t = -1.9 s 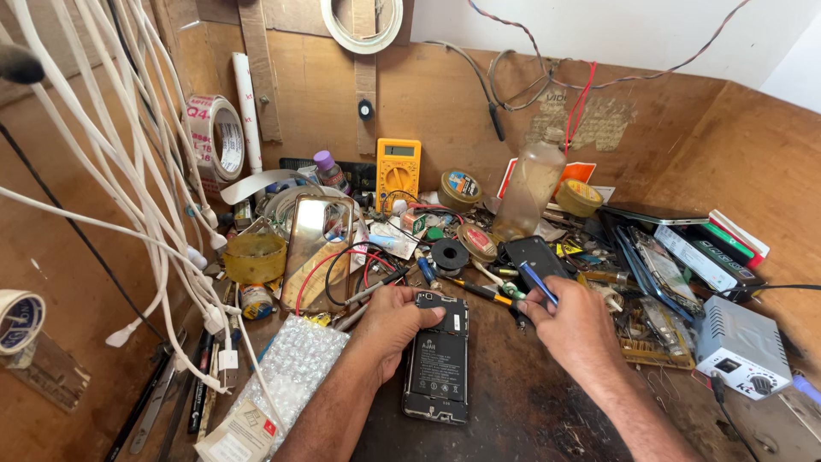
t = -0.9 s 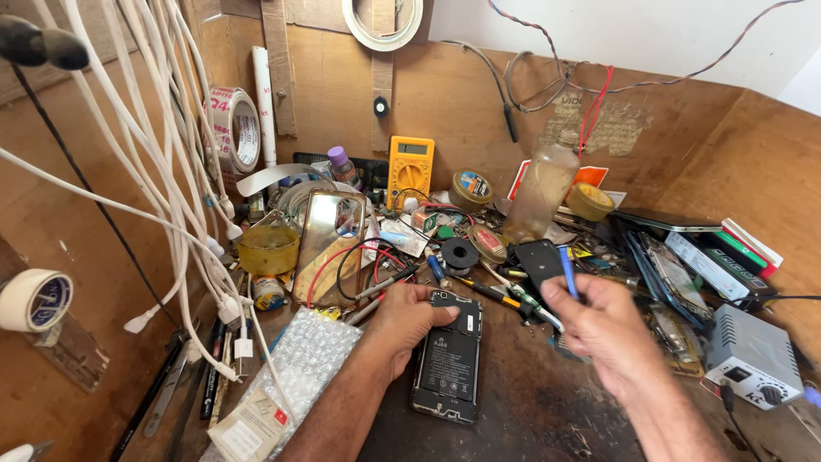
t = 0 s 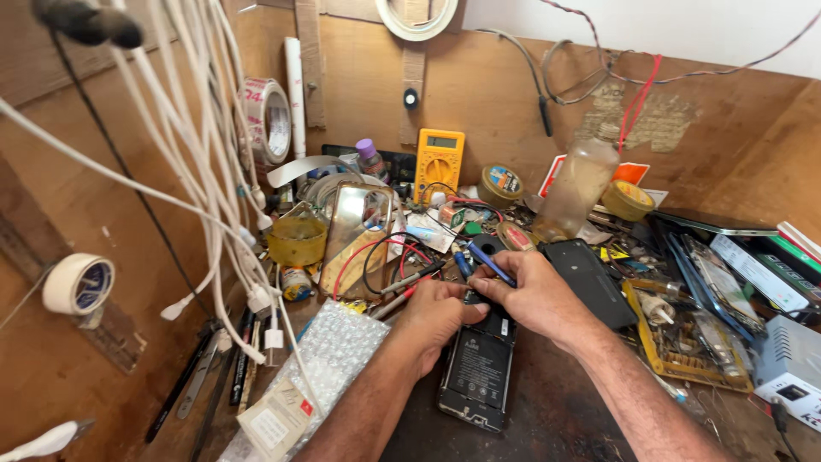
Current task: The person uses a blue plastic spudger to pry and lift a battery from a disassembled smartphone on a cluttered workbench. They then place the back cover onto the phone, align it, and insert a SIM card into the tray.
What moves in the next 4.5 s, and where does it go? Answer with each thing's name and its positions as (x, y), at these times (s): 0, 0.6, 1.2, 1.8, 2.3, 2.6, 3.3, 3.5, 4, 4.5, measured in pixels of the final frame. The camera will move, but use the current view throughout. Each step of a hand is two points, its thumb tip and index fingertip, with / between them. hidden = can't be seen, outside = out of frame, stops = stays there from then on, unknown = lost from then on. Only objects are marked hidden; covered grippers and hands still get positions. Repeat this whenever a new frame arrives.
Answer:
blue-handled precision screwdriver: (496, 268) (492, 270) (507, 266) (539, 256) (519, 270) (516, 273) (512, 275) (509, 275) (496, 257) (484, 239)
right hand: (475, 284)/(478, 286) (473, 289)/(476, 286) (486, 282)/(481, 276) (528, 260)/(532, 246) (510, 276)/(539, 239) (508, 278)/(533, 240) (504, 280)/(525, 244) (503, 278)/(522, 242) (483, 265)/(494, 244) (468, 252)/(482, 227)

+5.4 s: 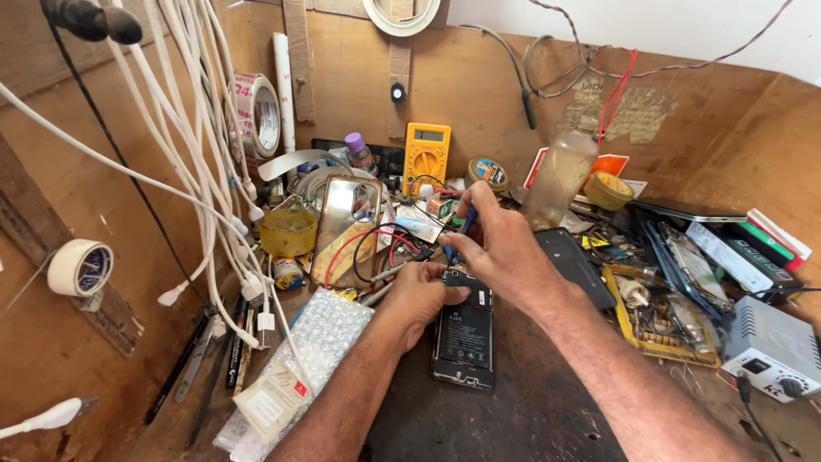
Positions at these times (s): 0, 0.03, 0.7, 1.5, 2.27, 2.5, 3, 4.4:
blue-handled precision screwdriver: (464, 227) (465, 228) (466, 226) (468, 233) (460, 232) (458, 232) (461, 230) (578, 303)
right hand: (447, 236)/(465, 214) (449, 238)/(464, 214) (447, 233)/(466, 213) (448, 238)/(464, 207) (443, 240)/(463, 214) (440, 239)/(464, 218) (451, 244)/(461, 216) (558, 313)/(567, 315)

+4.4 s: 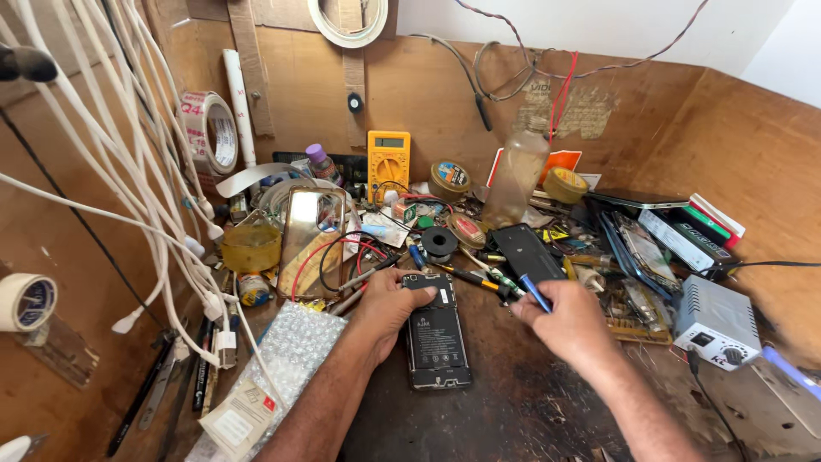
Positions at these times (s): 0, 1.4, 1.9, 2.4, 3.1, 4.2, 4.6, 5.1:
opened black smartphone with exposed battery: (435, 330) (429, 337) (428, 337) (429, 337) (402, 343) (412, 345) (418, 348) (431, 343)
blue-handled precision screwdriver: (538, 295) (463, 268) (459, 275) (468, 269) (485, 279) (482, 276) (479, 273) (459, 264)
left hand: (433, 292)/(429, 279) (436, 289)/(435, 274) (434, 289)/(432, 275) (434, 289)/(433, 275) (411, 295)/(412, 283) (418, 296)/(418, 284) (425, 297)/(425, 290) (428, 288)/(429, 280)
right hand: (520, 307)/(528, 307) (450, 270)/(452, 275) (445, 275)/(449, 275) (452, 277)/(447, 274) (468, 280)/(470, 280) (463, 286)/(478, 284) (469, 281)/(483, 283) (444, 268)/(442, 278)

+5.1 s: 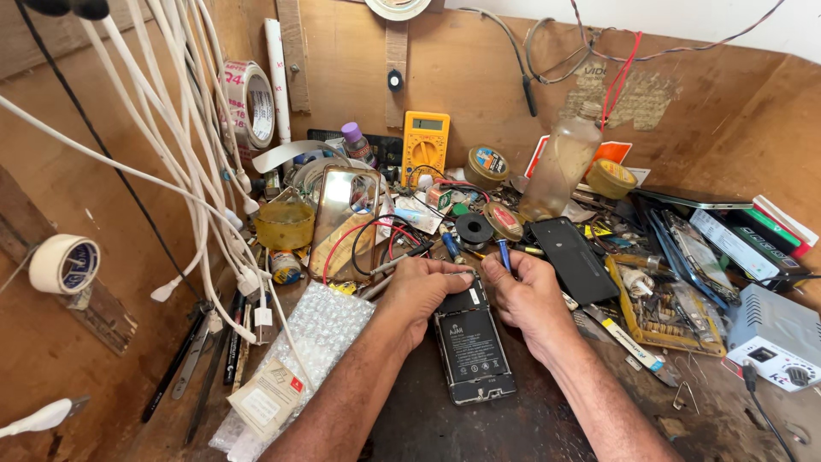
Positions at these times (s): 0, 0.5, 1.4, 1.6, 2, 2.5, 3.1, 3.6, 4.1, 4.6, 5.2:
blue-handled precision screwdriver: (505, 258) (502, 262) (509, 264) (508, 263) (507, 264) (535, 258) (526, 256) (525, 258) (516, 256) (503, 246) (496, 239)
right hand: (489, 261)/(486, 271) (480, 262)/(479, 275) (483, 265)/(481, 270) (484, 265)/(481, 271) (482, 267)/(481, 272) (551, 231)/(526, 229) (525, 253)/(548, 229) (523, 256)/(543, 232) (505, 250)/(526, 231) (494, 247)/(502, 232) (484, 240)/(499, 224)

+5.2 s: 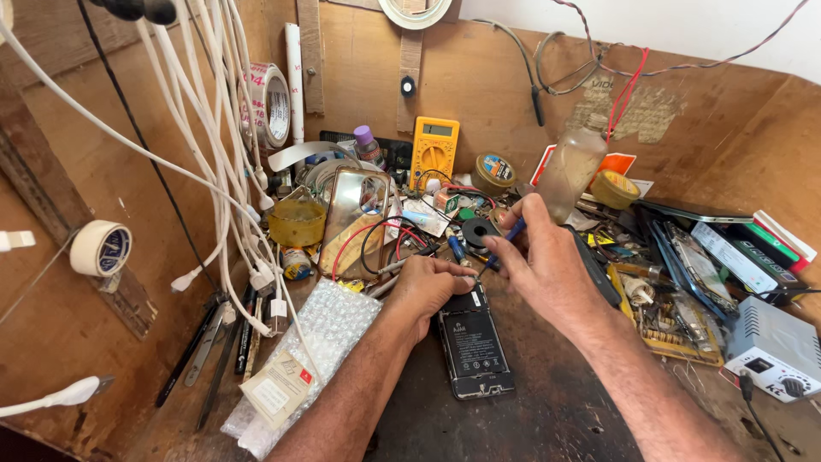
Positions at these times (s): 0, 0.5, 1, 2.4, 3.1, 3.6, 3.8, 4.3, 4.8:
opened black smartphone with exposed battery: (472, 338) (473, 337) (473, 338) (473, 338) (473, 337) (476, 337) (476, 337) (478, 335) (488, 331)
blue-handled precision screwdriver: (505, 241) (509, 240) (509, 240) (508, 240) (509, 241) (514, 241) (509, 242) (522, 237) (534, 315)
left hand: (473, 283)/(476, 277) (474, 284)/(477, 276) (472, 283)/(475, 277) (473, 285)/(476, 278) (473, 284)/(476, 278) (476, 294)/(478, 280) (474, 296)/(480, 279) (474, 290)/(478, 273) (485, 287)/(491, 265)
right hand: (494, 242)/(509, 227) (493, 246)/(510, 226) (491, 242)/(511, 223) (487, 246)/(504, 226) (496, 246)/(507, 226) (501, 249)/(513, 229) (495, 248)/(508, 230) (505, 239)/(528, 224) (511, 313)/(519, 332)

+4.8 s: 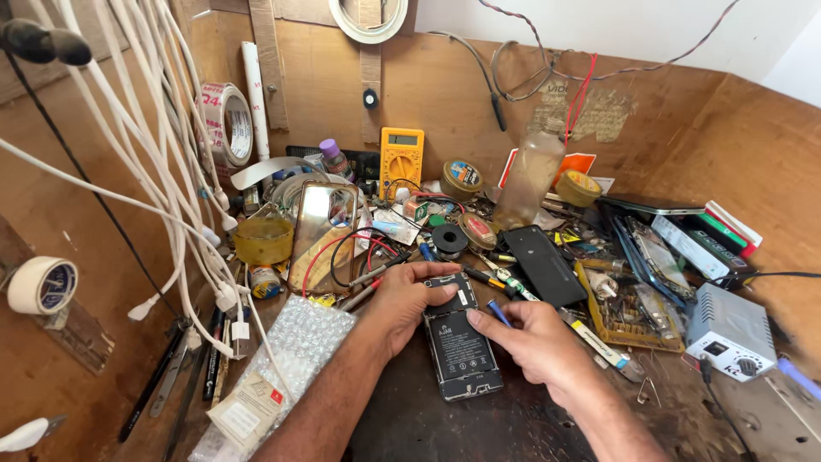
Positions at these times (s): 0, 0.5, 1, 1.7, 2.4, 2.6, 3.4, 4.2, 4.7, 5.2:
opened black smartphone with exposed battery: (459, 335) (472, 320) (467, 324) (464, 326) stops
blue-handled precision screwdriver: (502, 316) (516, 306) (558, 303) (537, 306) (530, 303) (526, 302) (458, 279) (457, 284) (474, 274) (474, 282)
left hand: (453, 292)/(459, 270) (456, 286)/(462, 289) (453, 290)/(456, 294) (450, 291)/(456, 295) (448, 291)/(456, 294) (451, 296)/(457, 292) (448, 317)/(459, 294) (447, 318)/(455, 298) (447, 317)/(456, 297) (451, 308)/(458, 294)
right hand: (480, 316)/(489, 333) (494, 304)/(501, 323) (540, 308)/(543, 310) (523, 318)/(524, 314) (509, 314)/(525, 316) (511, 313)/(525, 314) (446, 287)/(453, 278) (445, 292)/(448, 284) (457, 279)/(455, 280) (454, 288)/(460, 283)

